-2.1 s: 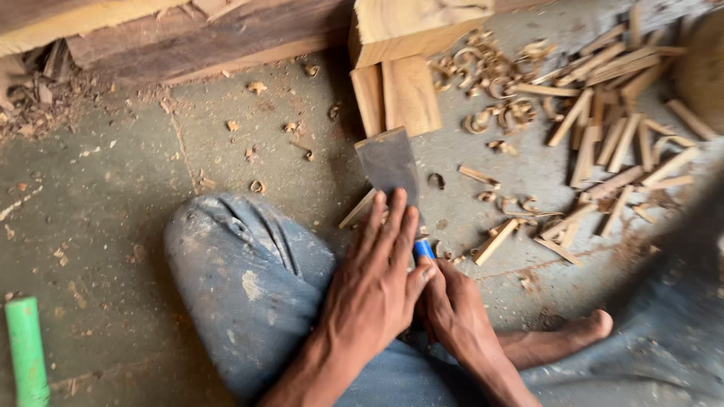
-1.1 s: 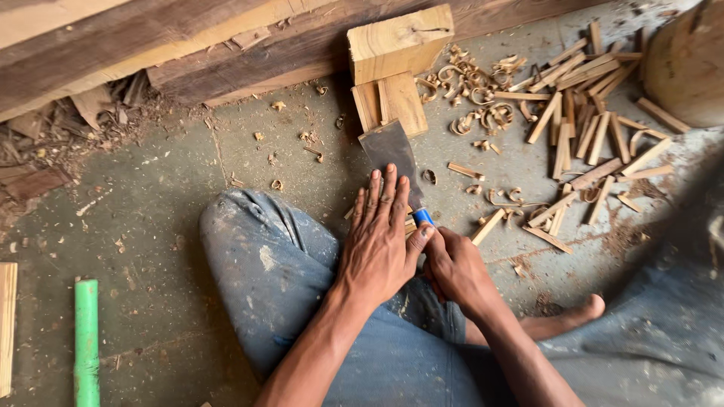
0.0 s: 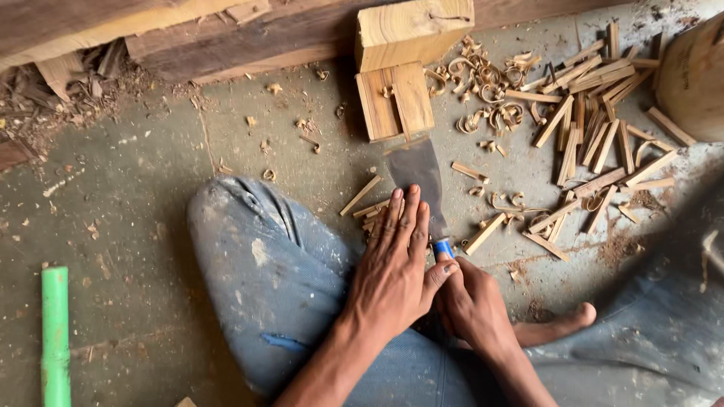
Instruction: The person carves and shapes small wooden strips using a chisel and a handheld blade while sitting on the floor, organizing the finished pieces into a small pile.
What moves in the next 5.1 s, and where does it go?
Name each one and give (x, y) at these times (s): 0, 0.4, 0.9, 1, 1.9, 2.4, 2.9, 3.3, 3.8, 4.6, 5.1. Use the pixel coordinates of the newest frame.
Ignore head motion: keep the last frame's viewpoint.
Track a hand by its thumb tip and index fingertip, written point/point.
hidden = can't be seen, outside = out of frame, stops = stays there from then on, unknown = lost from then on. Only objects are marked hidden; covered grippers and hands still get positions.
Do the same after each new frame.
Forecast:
wide chisel with blue-banded wooden handle: (436, 224) (484, 239) (477, 239) (475, 237) (456, 237) (421, 217) (418, 204) (427, 173) (426, 225) (418, 185) (517, 211)
thin wooden strip: (402, 106) (402, 106) (319, 120) (362, 110) (391, 98) stops
left hand: (453, 261)/(418, 200) (415, 139)/(393, 135) (330, 129)/(314, 125) (367, 126)/(352, 124) (399, 91)/(389, 101) (410, 225)/(407, 181) (396, 200)/(412, 175) (405, 185)/(420, 142) (419, 247)/(419, 195) (395, 210)/(408, 154) (402, 187)/(398, 171)
right hand: (449, 258)/(442, 290) (491, 266)/(472, 303) (485, 265)/(464, 298) (482, 265)/(463, 298) (457, 268)/(450, 288) (428, 242)/(419, 266) (423, 216)/(422, 241) (436, 198)/(431, 237) (434, 254)/(433, 287) (422, 204)/(418, 240) (516, 233)/(505, 267)

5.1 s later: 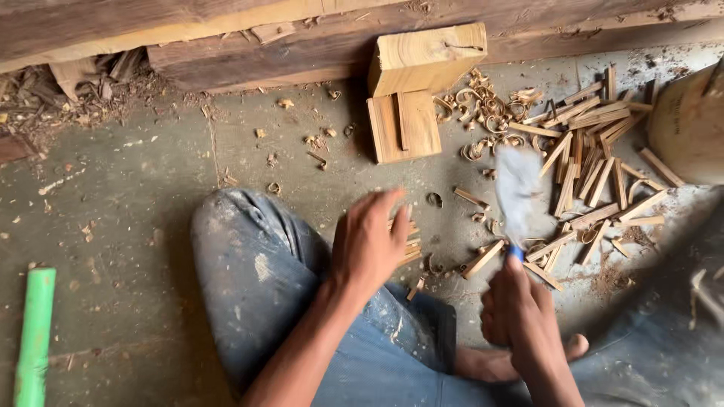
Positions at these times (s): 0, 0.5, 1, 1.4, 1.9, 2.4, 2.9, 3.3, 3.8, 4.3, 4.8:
wide chisel with blue-banded wooden handle: (516, 239) (524, 268) (479, 257) (420, 254) (417, 230) (426, 193) (424, 245) (420, 219) (458, 206) (507, 258) (480, 258)
left hand: (405, 208)/(402, 192) (406, 130)/(393, 119) (394, 108)/(386, 122) (405, 264)/(407, 217) (409, 248)/(414, 207) (418, 203)/(426, 160) (415, 259)/(419, 217) (413, 237)/(419, 192) (413, 186)/(411, 157) (412, 122)/(396, 116) (394, 119)/(388, 120)
right hand: (514, 260)/(502, 293) (511, 297)/(496, 317) (472, 304)/(466, 308) (427, 284)/(419, 310) (423, 256)/(412, 284) (435, 218)/(428, 254) (429, 271)/(420, 306) (426, 244)/(419, 283) (468, 220)/(457, 261) (515, 286)/(481, 302) (486, 283)/(464, 311)

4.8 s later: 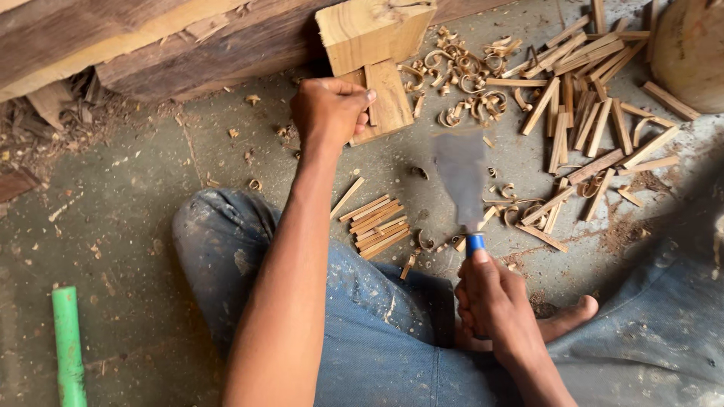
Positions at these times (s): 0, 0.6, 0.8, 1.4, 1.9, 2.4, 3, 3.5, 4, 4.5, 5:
wide chisel with blue-banded wooden handle: (473, 226) (401, 212) (404, 212) (404, 160) (417, 224) (403, 197) (418, 190) (411, 211) (398, 163) (480, 197) (493, 234)
thin wooden strip: (371, 96) (377, 91) (377, 91) (377, 91) (377, 91) (377, 91) (377, 91) (377, 91) (377, 91) (377, 91) (377, 82)
left hand: (367, 95)/(362, 96) (386, 222)/(391, 181) (393, 223)/(396, 179) (404, 175)/(397, 117) (415, 244)/(401, 194) (398, 217)/(388, 165) (414, 204)/(401, 151) (407, 228)/(394, 178) (393, 177)/(382, 133) (376, 123)/(363, 122) (391, 101)/(385, 101)
right hand: (481, 251)/(463, 282) (411, 233)/(408, 278) (411, 234)/(409, 275) (417, 182)/(413, 219) (429, 251)/(422, 288) (414, 220)/(412, 263) (428, 214)/(424, 258) (423, 234)/(419, 278) (409, 186)/(410, 232) (492, 220)/(473, 257) (502, 260)/(479, 297)

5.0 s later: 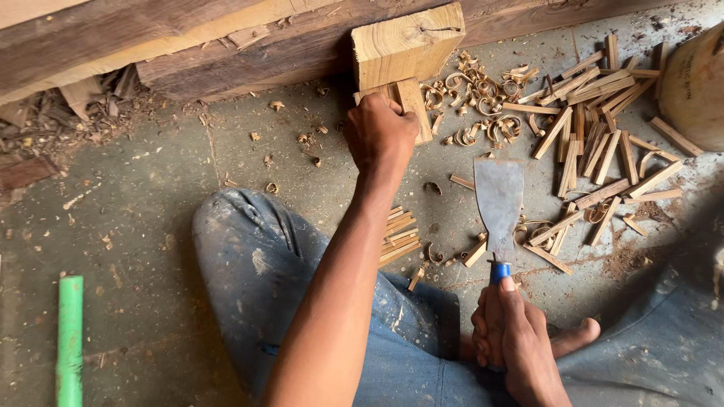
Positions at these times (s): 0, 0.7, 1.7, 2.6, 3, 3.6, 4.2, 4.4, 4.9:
wide chisel with blue-banded wooden handle: (501, 253) (489, 252) (405, 237) (405, 237) (403, 238) (391, 181) (415, 246) (410, 229) (404, 218)
thin wooden strip: (397, 99) (372, 118) (371, 120) (371, 119) (377, 113) stops
left hand: (409, 118)/(403, 118) (377, 120)/(369, 124) (390, 122)/(368, 137) (391, 123)/(370, 140) (385, 141)/(372, 143) (406, 203)/(383, 152) (432, 278)/(408, 220) (423, 259)/(402, 203) (412, 241)/(394, 190)
right hand: (509, 279)/(483, 314) (499, 275)/(477, 316) (418, 257)/(411, 295) (418, 256)/(411, 296) (415, 256)/(411, 298) (407, 215)/(400, 253) (432, 281)/(418, 299) (425, 255)/(417, 294) (416, 242)/(409, 276)

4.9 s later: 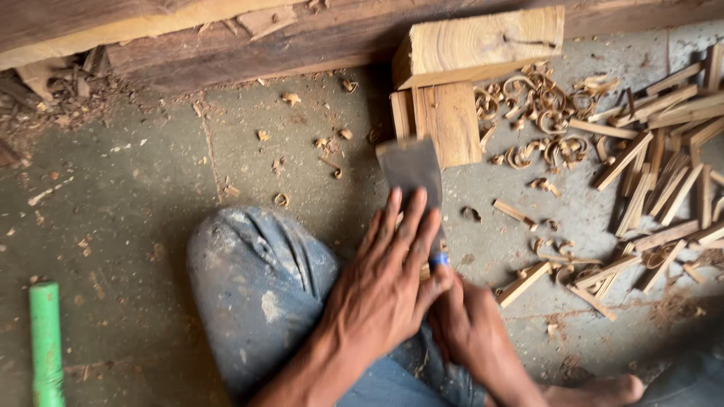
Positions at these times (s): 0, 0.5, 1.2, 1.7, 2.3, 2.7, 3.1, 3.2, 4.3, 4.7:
wide chisel with blue-banded wooden handle: (434, 240) (492, 235) (558, 287) (553, 287) (461, 272) (446, 253) (446, 243) (447, 223) (451, 245) (450, 191)
thin wooden strip: (420, 114) (420, 114) (418, 105) (414, 108) (437, 112) stops
left hand: (445, 273)/(427, 209) (443, 217)/(430, 176) (417, 118)/(407, 116) (410, 116)/(401, 119) (441, 225)/(428, 183) (432, 266)/(441, 225) (437, 279)/(448, 215) (440, 255)/(456, 190) (452, 280)/(450, 216) (441, 228)/(447, 165)
right hand: (445, 267)/(431, 301) (503, 253)/(498, 308) (571, 316)/(522, 334) (567, 313)/(518, 332) (474, 302)/(457, 340) (457, 276)/(445, 320) (458, 273)/(447, 319) (458, 245)/(446, 288) (461, 269)/(458, 319) (458, 221)/(450, 272)

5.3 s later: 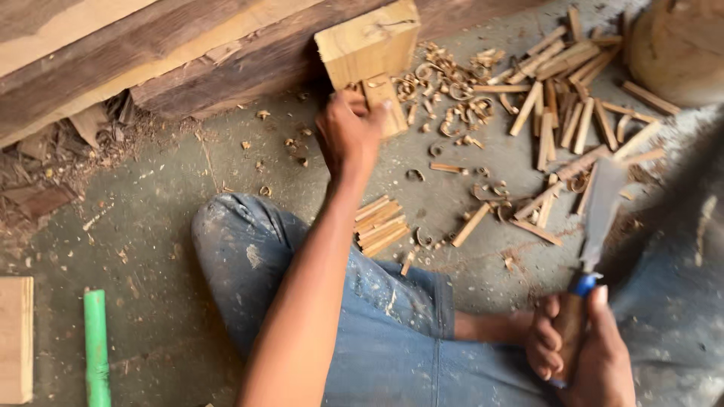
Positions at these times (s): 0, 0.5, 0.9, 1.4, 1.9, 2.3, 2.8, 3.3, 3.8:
wide chisel with blue-banded wooden handle: (588, 269) (585, 255) (582, 248) (574, 248) (576, 245) (575, 250) (581, 247) stops
thin wooden strip: (369, 99) (379, 182) (396, 242) stops
left hand: (386, 104)/(367, 103) (376, 185)/(384, 175) (388, 203)/(383, 187) (326, 112)/(307, 126) (470, 163)/(467, 118) (554, 330)/(569, 278) (425, 382)/(439, 336) (412, 326)/(424, 299) (340, 179)/(341, 164)
right hand: (603, 289)/(550, 312) (601, 276)/(552, 293) (594, 268)/(550, 286) (583, 268)/(544, 286) (589, 263)/(548, 280) (587, 267)/(547, 286) (594, 265)/(552, 284) (596, 264)/(552, 283) (598, 259)/(556, 280)

